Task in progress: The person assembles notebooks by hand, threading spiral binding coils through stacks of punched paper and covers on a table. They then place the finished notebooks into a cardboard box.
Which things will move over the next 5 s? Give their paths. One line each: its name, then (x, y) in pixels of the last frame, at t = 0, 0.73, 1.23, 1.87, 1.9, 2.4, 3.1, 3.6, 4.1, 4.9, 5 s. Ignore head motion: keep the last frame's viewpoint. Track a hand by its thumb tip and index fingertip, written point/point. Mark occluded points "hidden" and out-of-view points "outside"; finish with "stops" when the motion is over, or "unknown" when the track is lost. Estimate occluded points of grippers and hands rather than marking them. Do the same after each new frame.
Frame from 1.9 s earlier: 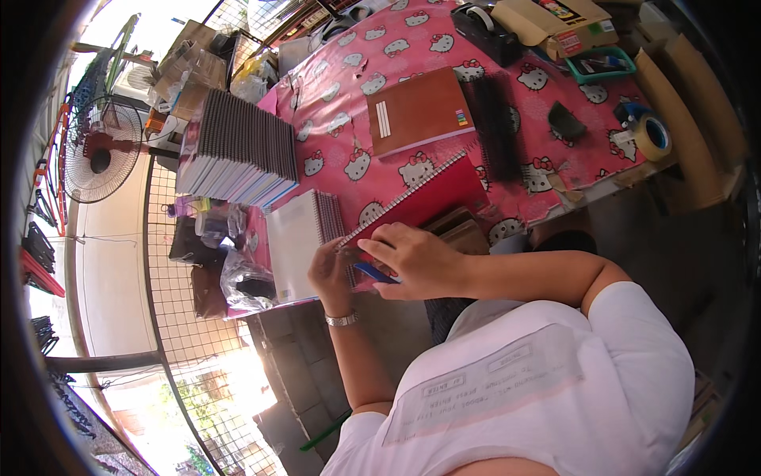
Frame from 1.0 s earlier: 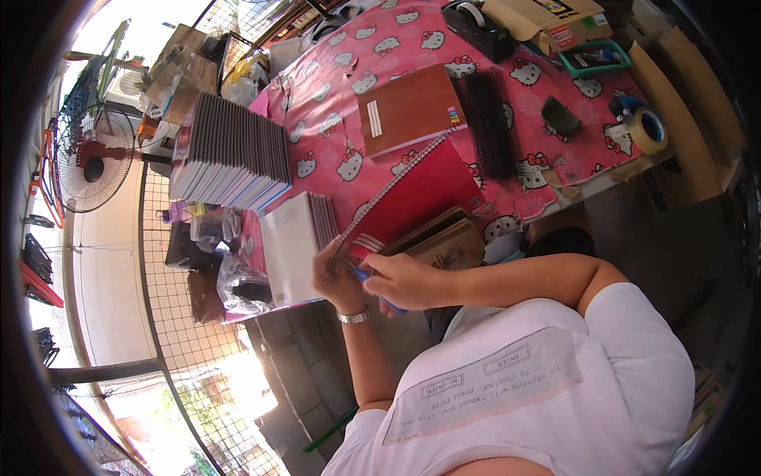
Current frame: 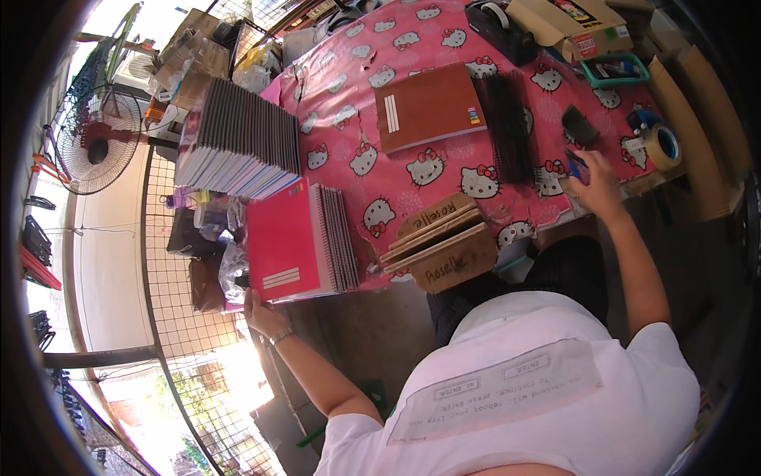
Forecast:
red spiral notebook: (283, 242) (313, 235) stops
brown notebook: (429, 107) (429, 107) (434, 100) (448, 87) (447, 85) (467, 186) (485, 198) (491, 210) (500, 217) (493, 227) (490, 227)
blue-handled pliers: (575, 165) (600, 170) stops
black spiral coil: hidden hidden (528, 108) (507, 151) (506, 154) (479, 203) (498, 193) (487, 205) (494, 222) (525, 228) (525, 227)
left hand: (252, 291)/(247, 288) (278, 255)/(271, 251) (430, 141)/(431, 128) (429, 126)/(431, 121) (431, 122)/(434, 117) (398, 180)/(396, 168) (432, 195)/(430, 185) (458, 220)/(463, 210) (469, 227)/(473, 216) (477, 239)/(477, 222) (474, 241)/(477, 227)
right hand: (575, 177)/(578, 151) (523, 110)/(527, 109) (528, 94)/(523, 93) (462, 101)/(464, 100) (463, 101)/(467, 93) (468, 211)/(463, 199) (495, 204)/(485, 182) (502, 205)/(485, 190) (512, 222)/(493, 215) (532, 131)/(544, 114) (550, 120)/(574, 113)

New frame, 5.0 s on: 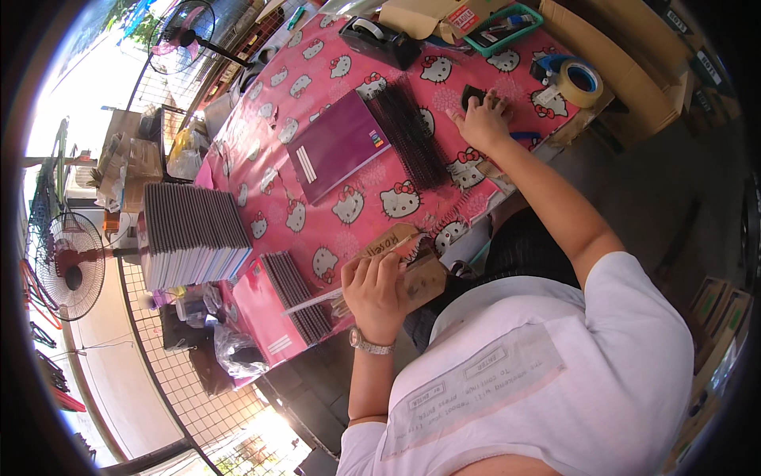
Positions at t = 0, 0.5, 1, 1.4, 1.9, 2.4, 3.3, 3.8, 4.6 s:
brown notebook: (351, 282) (347, 286) (346, 294) (349, 290) (353, 291) (365, 289) (366, 285) (370, 281) (383, 280)
dark green rubber pad: (476, 98) (394, 248) (379, 248) (390, 257) (386, 257) (361, 259) (325, 286) (309, 278) (330, 270)
black spiral coil: (445, 234) (446, 244) (442, 239) (446, 255) (446, 253) (444, 243) (425, 250) (397, 250) (394, 272)
left hand: (400, 266)/(396, 254) (389, 272)/(376, 263) (397, 270)/(378, 267) (402, 282)/(381, 275) (400, 285)/(377, 274) (377, 285)/(350, 281) (361, 295)/(335, 289) (325, 310)/(309, 303) (336, 300)/(317, 295)
right hand: (453, 110)/(475, 92) (420, 265)/(384, 263) (410, 258)/(376, 265) (423, 281)/(385, 282) (421, 281)/(383, 281) (390, 266)/(359, 261) (366, 300)/(331, 308) (339, 300)/(313, 300) (352, 292)/(329, 280)

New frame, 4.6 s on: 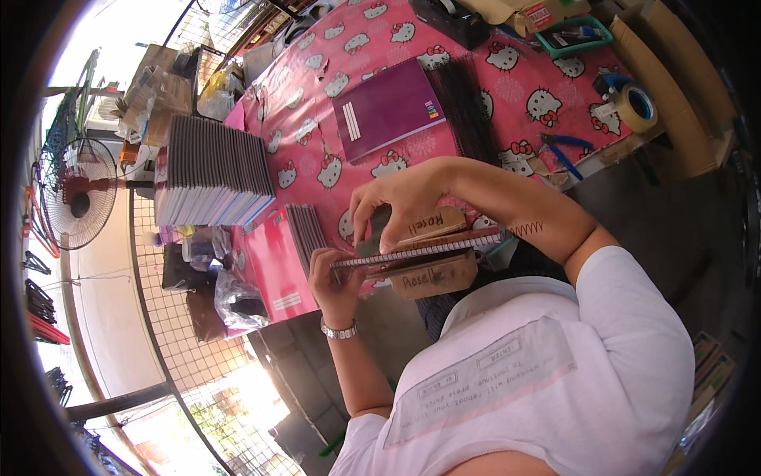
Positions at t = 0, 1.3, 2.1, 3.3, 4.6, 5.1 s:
brown notebook: (414, 253) (415, 217) (424, 207) (278, 261) stops
purple notebook: (388, 109) (388, 109) (388, 109) (388, 109) (377, 105) (363, 118)
blue-handled pliers: (562, 150) (559, 186) (385, 280) (572, 151) stops
dark green rubber pad: (373, 232) (545, 106) stops
black spiral coil: (430, 248) (401, 194) (402, 182) (302, 258) hidden hidden
left hand: (360, 266)/(343, 256) (342, 241)/(336, 238) (342, 251)/(338, 243) (269, 275)/(255, 268) (393, 140)/(392, 128) (352, 132)/(332, 107)
right hand: (388, 259)/(362, 243) (562, 199)/(558, 170) (361, 275)/(360, 267) (427, 127)/(420, 115) (417, 126)/(415, 119) (395, 112)/(383, 94)

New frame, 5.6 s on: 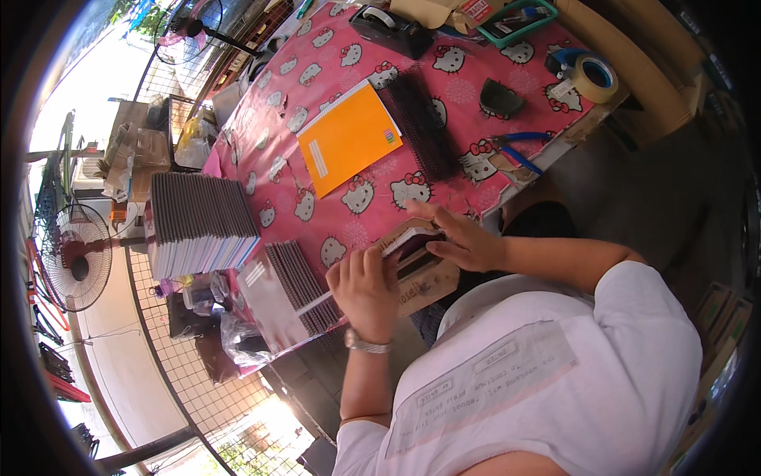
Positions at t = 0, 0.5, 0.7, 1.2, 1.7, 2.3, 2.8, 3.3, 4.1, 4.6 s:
purple notebook: (380, 256) (368, 269) (367, 271) (371, 272) (373, 277) (372, 278) (374, 278) (370, 276) (363, 280) (364, 286)
dark green rubber pad: (501, 99) (501, 99) (501, 99) (501, 99) (501, 99) (501, 99) (501, 99) (476, 137) (405, 243) (411, 238)
black spiral coil: hidden hidden hidden (429, 226) (471, 157) (436, 239) (426, 249) (469, 234) (447, 234) (449, 248)
left hand: (388, 256)/(376, 251) (416, 253)/(397, 252) (422, 240)/(398, 248) (417, 249)/(403, 240) (413, 267)/(407, 251) (408, 260)/(408, 249) (419, 261)/(409, 242) (418, 268)/(414, 259) (406, 269)/(387, 263) (401, 279)/(384, 270)
right hand: (424, 250)/(410, 233) (425, 105)/(434, 94) (427, 98)/(427, 79) (459, 211)/(435, 206) (444, 234)/(429, 237) (453, 243)/(440, 245) (438, 249)/(419, 228) (473, 107)/(485, 89) (427, 241)/(405, 243) (432, 259)/(398, 250)

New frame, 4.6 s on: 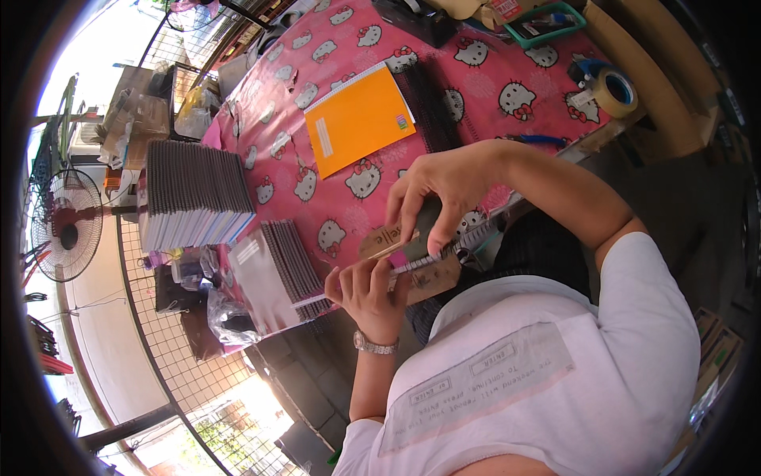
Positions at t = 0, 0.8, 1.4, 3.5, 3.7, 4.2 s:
purple notebook: (369, 277) (364, 279) (364, 281) (376, 265) (375, 266) (373, 256)
dark green rubber pad: (423, 231) (402, 240) (386, 248) (306, 284) (314, 277) (513, 93)
black spiral coil: (458, 244) (453, 252) (466, 240) (402, 246) (396, 249) (369, 246)
left hand: (403, 271)/(387, 261) (403, 274)/(384, 263) (401, 275)/(375, 262) (326, 298)/(312, 289) (322, 295)/(308, 288) (307, 290)/(298, 282)
right hand: (442, 255)/(405, 242) (430, 260)/(392, 252) (415, 268)/(379, 262) (327, 285)/(304, 295) (338, 272)/(318, 276) (511, 139)/(516, 103)

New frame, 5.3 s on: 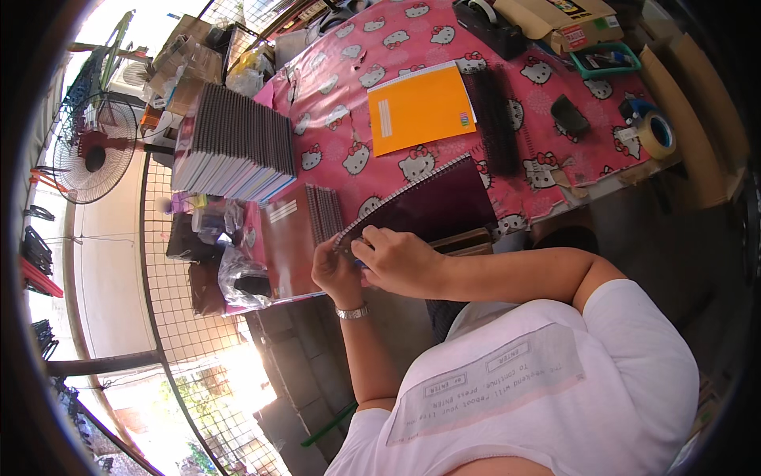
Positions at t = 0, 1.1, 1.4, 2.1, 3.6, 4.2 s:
purple notebook: (426, 208) (308, 221) (322, 233) stops
orange notebook: (420, 108) (425, 107) (419, 117) (394, 186) (412, 235) (420, 239)
blue-handled pliers: (360, 264) (587, 151) stops
black spiral coil: (402, 190) (320, 232) (319, 229) hidden hidden hidden
left hand: (343, 247)/(339, 236) (303, 211)/(292, 185) (318, 272)/(312, 257) (322, 204)/(307, 188) (492, 219)/(476, 214) (472, 236)/(477, 221)
right hand: (366, 275)/(363, 250) (458, 77)/(465, 66) (444, 86)/(456, 67) (435, 160)/(431, 134) (518, 90)/(517, 78) (530, 204)/(505, 208)

